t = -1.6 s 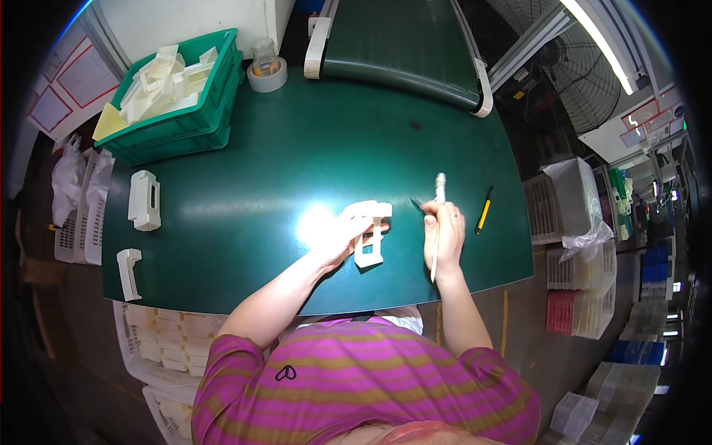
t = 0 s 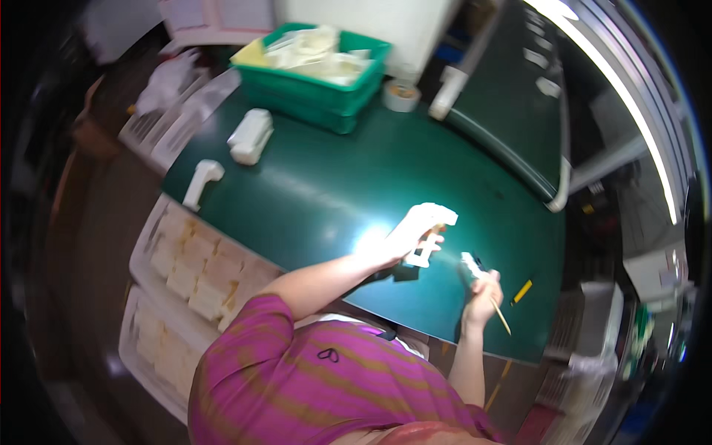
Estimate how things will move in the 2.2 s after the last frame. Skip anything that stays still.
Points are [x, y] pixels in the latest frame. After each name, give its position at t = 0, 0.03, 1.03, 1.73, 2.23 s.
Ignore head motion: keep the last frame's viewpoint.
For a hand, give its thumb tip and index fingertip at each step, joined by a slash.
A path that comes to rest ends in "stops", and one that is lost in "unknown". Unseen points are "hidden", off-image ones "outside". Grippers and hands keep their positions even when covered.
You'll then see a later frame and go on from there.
white plastic frame part: [429, 233] [426, 228] [207, 191] [217, 193] [160, 237]
white plastic frame part: [200, 182] [200, 182] [200, 182] [202, 186] [146, 246]
wooden stick with white cloth tip: [485, 289] [490, 287] [445, 277] [445, 276] [451, 269]
left hand: [434, 223]/[438, 218] [439, 213]/[440, 211] [218, 221]/[216, 202] [205, 184]/[203, 171] [149, 247]/[140, 237]
right hand: [493, 269]/[477, 287] [503, 273]/[485, 289] [444, 261]/[435, 277] [440, 260]/[434, 276] [447, 255]/[441, 271]

